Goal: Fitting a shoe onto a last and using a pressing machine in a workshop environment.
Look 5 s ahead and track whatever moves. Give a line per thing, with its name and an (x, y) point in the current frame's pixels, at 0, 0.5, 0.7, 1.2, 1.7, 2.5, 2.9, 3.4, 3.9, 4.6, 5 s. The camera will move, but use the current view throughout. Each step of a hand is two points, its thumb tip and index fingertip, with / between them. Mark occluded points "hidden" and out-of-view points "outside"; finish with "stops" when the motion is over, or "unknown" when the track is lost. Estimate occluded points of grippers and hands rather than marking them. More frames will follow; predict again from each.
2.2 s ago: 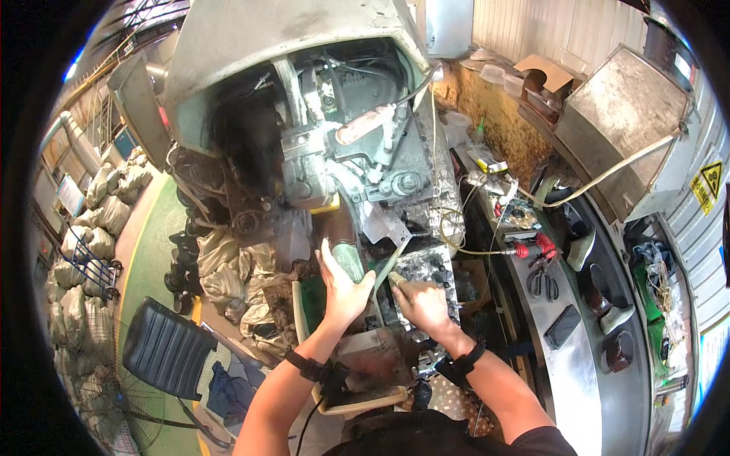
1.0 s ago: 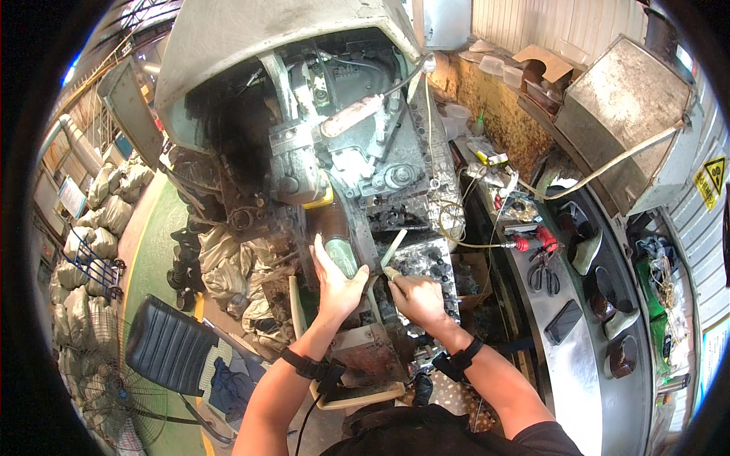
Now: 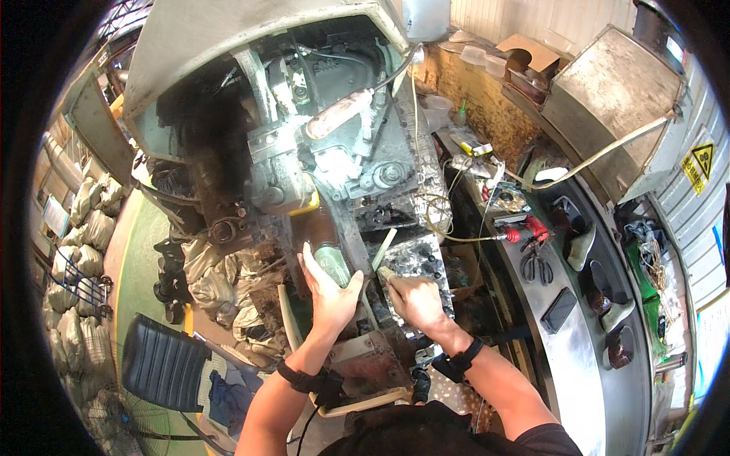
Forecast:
brown shoe on green last: (323, 243) (330, 253) (327, 246) (332, 338) (432, 398) (540, 411) (610, 419) (642, 448) stops
brown leather shoe upper: (618, 347) (618, 347) (618, 347) (618, 347) (618, 347) (618, 347) (618, 347) (638, 373) (605, 418) (616, 423) (581, 412)
green shoe last: (617, 313) (617, 313) (617, 313) (617, 313) (617, 313) (617, 313) (617, 313) (617, 313) (648, 345) (622, 397) (628, 389)
left hand: (357, 275)/(305, 245) (315, 264)/(303, 249) (293, 275)/(287, 262) (263, 294)/(306, 275) (417, 350)/(430, 334) (524, 354)/(531, 354) (549, 381)/(548, 376) (538, 359)/(536, 356) (602, 361)/(611, 338) (560, 408)/(568, 417) (590, 413)/(587, 418)
right hand: (392, 286)/(395, 284) (337, 300)/(361, 236) (331, 300)/(348, 239) (402, 341)/(367, 337) (458, 335)/(477, 301) (545, 385)/(573, 357) (619, 431)/(622, 436) (613, 384)/(606, 397) (586, 445)/(583, 440) outside/(583, 452) (589, 438)/(599, 433)

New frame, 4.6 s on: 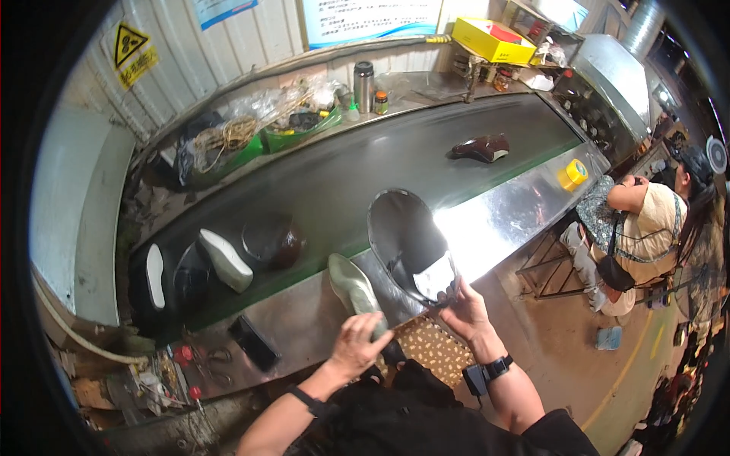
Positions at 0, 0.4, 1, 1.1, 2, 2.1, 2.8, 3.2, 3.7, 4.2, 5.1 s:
brown leather shoe upper: (411, 249) (375, 311) (350, 354) (343, 346) (341, 312) (359, 313) (369, 314) (358, 316) (292, 433) outside outside
green shoe last: (356, 291) (339, 296) (339, 296) (339, 296) (384, 325) (400, 335) (396, 343) (397, 343) (355, 434) outside outside
left hand: (371, 341)/(385, 330) (377, 331)/(387, 322) (321, 338)/(343, 339) (325, 346)/(342, 334) (286, 276)/(328, 272) (324, 278)/(338, 280) (346, 281)/(322, 281) (330, 285)/(321, 292) (234, 446)/(232, 446) unknown
right hand: (461, 274)/(450, 282) (420, 323)/(420, 290) (394, 390)/(387, 311) (392, 377)/(387, 303) (395, 349)/(392, 303) (406, 362)/(396, 338) (396, 358)/(396, 320) (394, 358)/(393, 315) (285, 439)/(269, 421) outside outside

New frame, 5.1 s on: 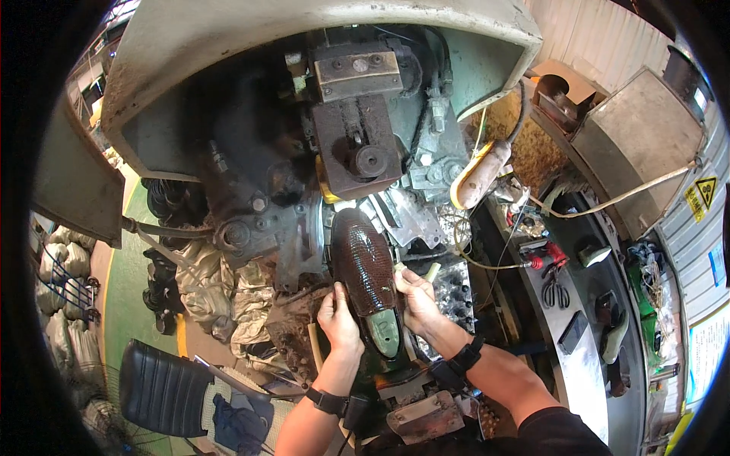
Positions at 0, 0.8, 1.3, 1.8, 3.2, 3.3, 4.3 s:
brown leather shoe upper: (363, 264) (362, 266) (358, 261) (358, 261) (342, 268) (330, 263) hidden
green shoe last: (383, 332) (384, 336) (375, 330) (375, 330) (369, 311) (359, 311) hidden
left hand: (338, 286)/(350, 289) (337, 295)/(355, 292) (269, 347)/(263, 342) (294, 374)/(290, 366) (393, 332)/(353, 295) (388, 332)/(346, 293) (559, 357)/(569, 340)
right hand: (395, 274)/(390, 267) (399, 282)/(387, 277) (463, 296)/(468, 290) (487, 319)/(494, 313) (510, 342)/(503, 340) (514, 349)/(507, 347) (618, 417)/(616, 415)

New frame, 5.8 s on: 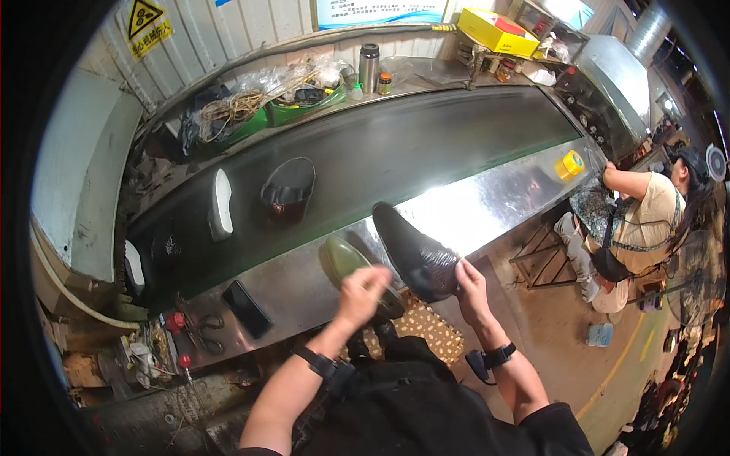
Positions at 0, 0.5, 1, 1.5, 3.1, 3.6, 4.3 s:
brown leather shoe upper: (415, 253) (363, 265) (354, 266) (357, 276) outside outside outside
green shoe last: (348, 266) (390, 304) (378, 300) (386, 304) outside outside outside
left hand: (381, 277)/(387, 278) (332, 230)/(330, 236) (321, 234)/(318, 237) (342, 248)/(322, 247) outside outside outside
right hand: (454, 271)/(445, 260) (393, 325)/(392, 299) (384, 319)/(399, 274) (387, 319)/(389, 283) outside outside outside

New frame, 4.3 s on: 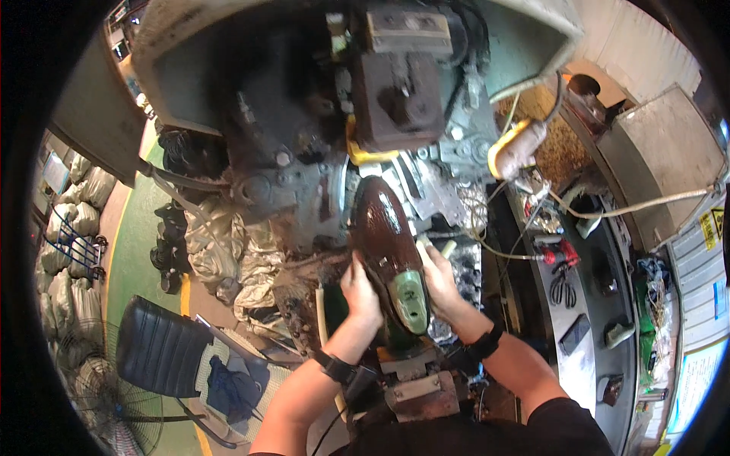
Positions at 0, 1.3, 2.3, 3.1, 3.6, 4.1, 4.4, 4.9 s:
brown leather shoe upper: (382, 231) (385, 221) (495, 371) outside stops
green shoe last: (408, 301) (406, 286) (508, 422) outside stops
brown leather shoe upper: (610, 390) (610, 390) (610, 390) (610, 390) (620, 416) (580, 443) (577, 445) (599, 443)
green shoe last: (618, 334) (618, 334) (618, 334) (618, 334) (618, 334) (622, 354) (615, 369) (600, 417)
left hand: (353, 253)/(367, 253) (379, 361)/(372, 341) (450, 293)/(464, 292) (530, 376)/(534, 362) (553, 360)/(556, 352) (597, 368)/(610, 347) (592, 361)/(607, 357) (547, 435)/(553, 442)
right hand: (420, 248)/(417, 242) (497, 307)/(500, 301) (483, 440)/(547, 394) outside (599, 436)/(594, 435) outside outside outside

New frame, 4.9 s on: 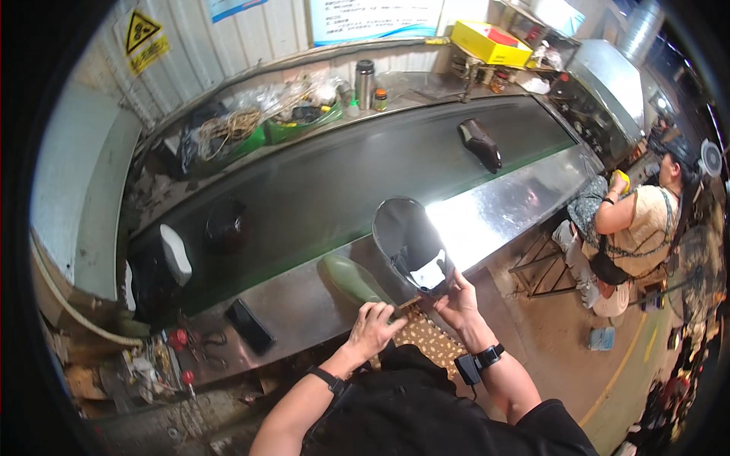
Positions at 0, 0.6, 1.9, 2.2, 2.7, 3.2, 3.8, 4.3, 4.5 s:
brown leather shoe upper: (412, 247) (356, 285) (303, 374) outside outside outside stops
green shoe last: (356, 285) (387, 316) (361, 394) outside outside outside outside stops
left hand: (394, 330)/(405, 320) (333, 254)/(331, 258) (250, 362)/(247, 372) outside outside outside outside outside outside
right hand: (459, 269)/(438, 267) (394, 343)/(389, 320) (309, 358)/(295, 339) outside outside outside outside outside outside

